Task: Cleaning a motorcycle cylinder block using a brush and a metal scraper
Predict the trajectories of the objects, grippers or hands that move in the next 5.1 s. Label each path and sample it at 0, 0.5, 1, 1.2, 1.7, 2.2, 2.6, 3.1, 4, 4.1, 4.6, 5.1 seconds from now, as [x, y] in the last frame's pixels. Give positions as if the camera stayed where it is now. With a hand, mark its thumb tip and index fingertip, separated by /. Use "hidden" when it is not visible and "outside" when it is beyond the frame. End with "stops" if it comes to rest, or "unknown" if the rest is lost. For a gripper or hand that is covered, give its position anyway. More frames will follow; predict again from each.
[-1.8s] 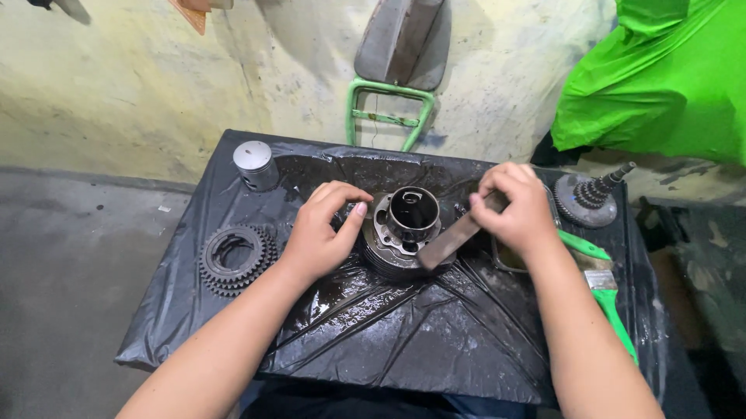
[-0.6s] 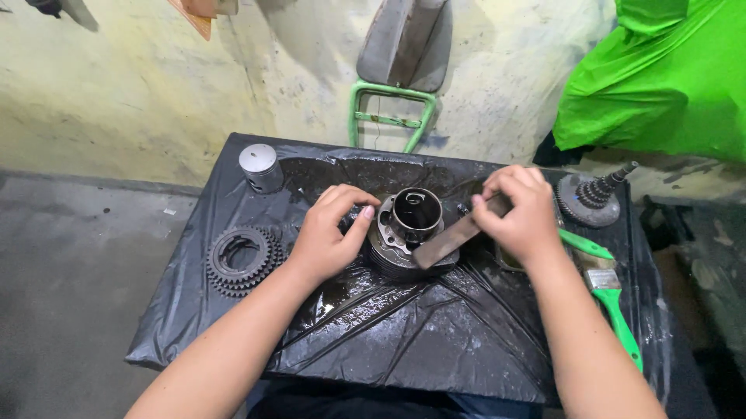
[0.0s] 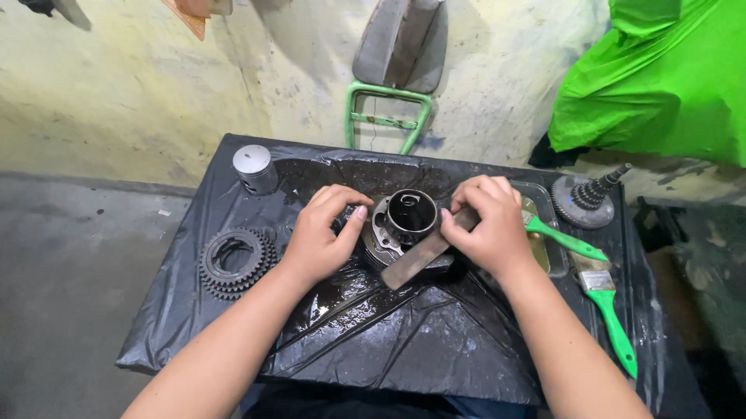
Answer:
flat metal scraper: [427, 251] [426, 252] [426, 259] [459, 236] [464, 236] [466, 236] [432, 258] [427, 254] [439, 242] [424, 252] [430, 249] [434, 245]
right hand: [441, 213]/[457, 214] [441, 216]/[458, 217] [437, 220]/[455, 220] [472, 200]/[486, 201] [475, 201]/[487, 201] [478, 200]/[489, 200] [442, 218]/[459, 216] [443, 216]/[457, 217] [458, 205]/[473, 207] [442, 216]/[457, 217] [447, 210]/[463, 212] [451, 208]/[468, 210]

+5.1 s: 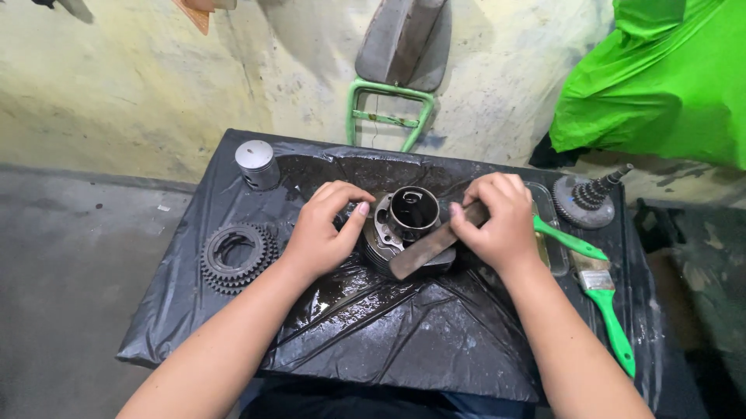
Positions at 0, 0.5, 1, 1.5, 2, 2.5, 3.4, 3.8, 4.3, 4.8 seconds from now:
flat metal scraper: [435, 243] [432, 244] [428, 247] [438, 240] [451, 238] [466, 233] [472, 224] [470, 227] [448, 238] [442, 238]
left hand: [364, 204]/[373, 200] [364, 203]/[373, 201] [365, 203]/[372, 201] [365, 202]/[371, 200] [391, 223]/[394, 197] [430, 239]/[429, 192] [447, 218]/[405, 185] [413, 202]/[405, 187] [372, 202]/[378, 194] [369, 204]/[375, 203]
right hand: [452, 206]/[469, 208] [450, 208]/[468, 209] [446, 213]/[465, 212] [459, 205]/[475, 207] [472, 204]/[487, 204] [482, 199]/[498, 200] [489, 192]/[504, 193] [489, 193]/[502, 197] [466, 202]/[482, 202] [461, 204]/[479, 203]

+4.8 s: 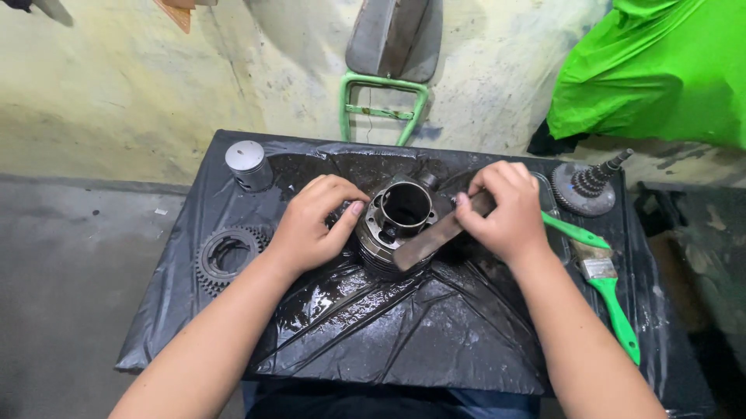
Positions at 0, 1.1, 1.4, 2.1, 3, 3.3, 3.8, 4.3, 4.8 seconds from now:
flat metal scraper: [439, 234] [426, 242] [455, 224] [421, 245] [451, 233] [420, 245] [418, 244] [424, 245] [431, 244]
right hand: [457, 198]/[475, 196] [444, 206]/[462, 205] [473, 191]/[488, 192] [441, 209]/[458, 210] [472, 203]/[500, 204] [440, 219]/[474, 226] [438, 227]/[471, 229] [447, 225]/[470, 232] [452, 225]/[474, 226]

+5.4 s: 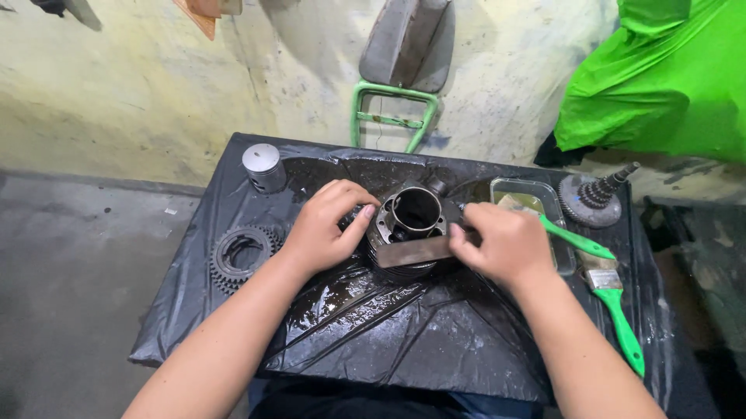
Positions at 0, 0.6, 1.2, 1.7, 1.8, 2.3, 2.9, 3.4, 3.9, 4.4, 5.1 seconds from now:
flat metal scraper: [431, 249] [422, 251] [431, 249] [431, 247] [451, 238] [446, 240] [476, 231] [467, 231] [465, 232] [471, 229] [447, 247]
right hand: [453, 230]/[475, 233] [445, 230]/[467, 237] [451, 228]/[475, 232] [448, 220]/[470, 217] [463, 211]/[488, 207] [460, 209]/[481, 210] [495, 198]/[513, 208] [486, 198]/[507, 207] [485, 195]/[500, 195] [491, 193]/[506, 198] [468, 209]/[486, 216]

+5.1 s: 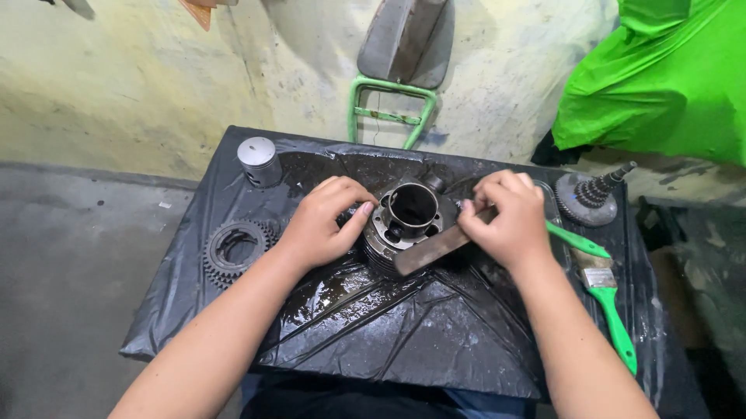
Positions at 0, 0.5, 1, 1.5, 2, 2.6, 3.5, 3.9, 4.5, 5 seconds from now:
flat metal scraper: [443, 243] [473, 224] [457, 235] [422, 245] [436, 252] [407, 253] [415, 256] [418, 256] [442, 254] [440, 255]
left hand: [372, 205]/[375, 205] [372, 203]/[375, 203] [372, 205]/[375, 203] [386, 254]/[386, 181] [370, 225]/[377, 172] [353, 202]/[360, 164] [355, 203]/[361, 162] [357, 203]/[363, 162] [372, 231]/[382, 177] [373, 252]/[381, 177]
right hand: [464, 205]/[482, 214] [491, 189]/[506, 202] [474, 198]/[490, 211] [448, 221]/[475, 228] [478, 252]/[496, 256] [447, 262]/[479, 272] [455, 260]/[468, 264] [460, 251]/[472, 251] [481, 251]/[511, 264] [479, 258]/[501, 263]

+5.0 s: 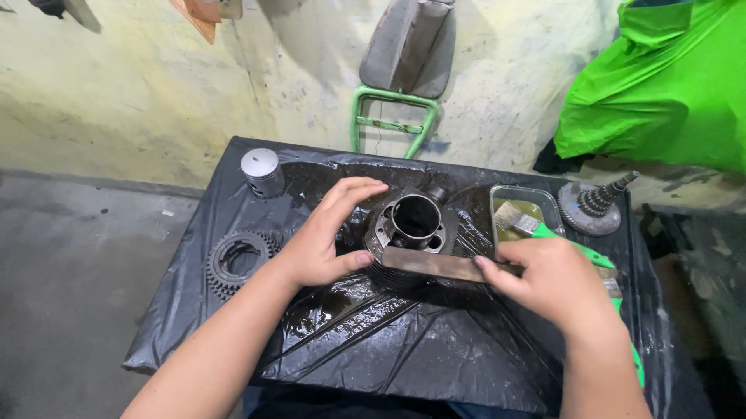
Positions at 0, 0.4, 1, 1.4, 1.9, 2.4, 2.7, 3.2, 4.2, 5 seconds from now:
flat metal scraper: [443, 265] [444, 268] [444, 262] [455, 259] [456, 259] [462, 256] [418, 262] [411, 270] [419, 259] [456, 252]
left hand: [376, 265]/[384, 189] [373, 259]/[366, 166] [374, 251]/[371, 172] [377, 252]/[375, 179] [378, 254]/[382, 191] stops
right hand: [482, 268]/[505, 273] [488, 268]/[506, 266] [480, 257]/[500, 258] [492, 254]/[510, 253] [492, 254]/[511, 255] [498, 248]/[519, 245] [444, 259]/[474, 263] [440, 268]/[467, 268] [451, 251]/[473, 246] [484, 239]/[502, 233]

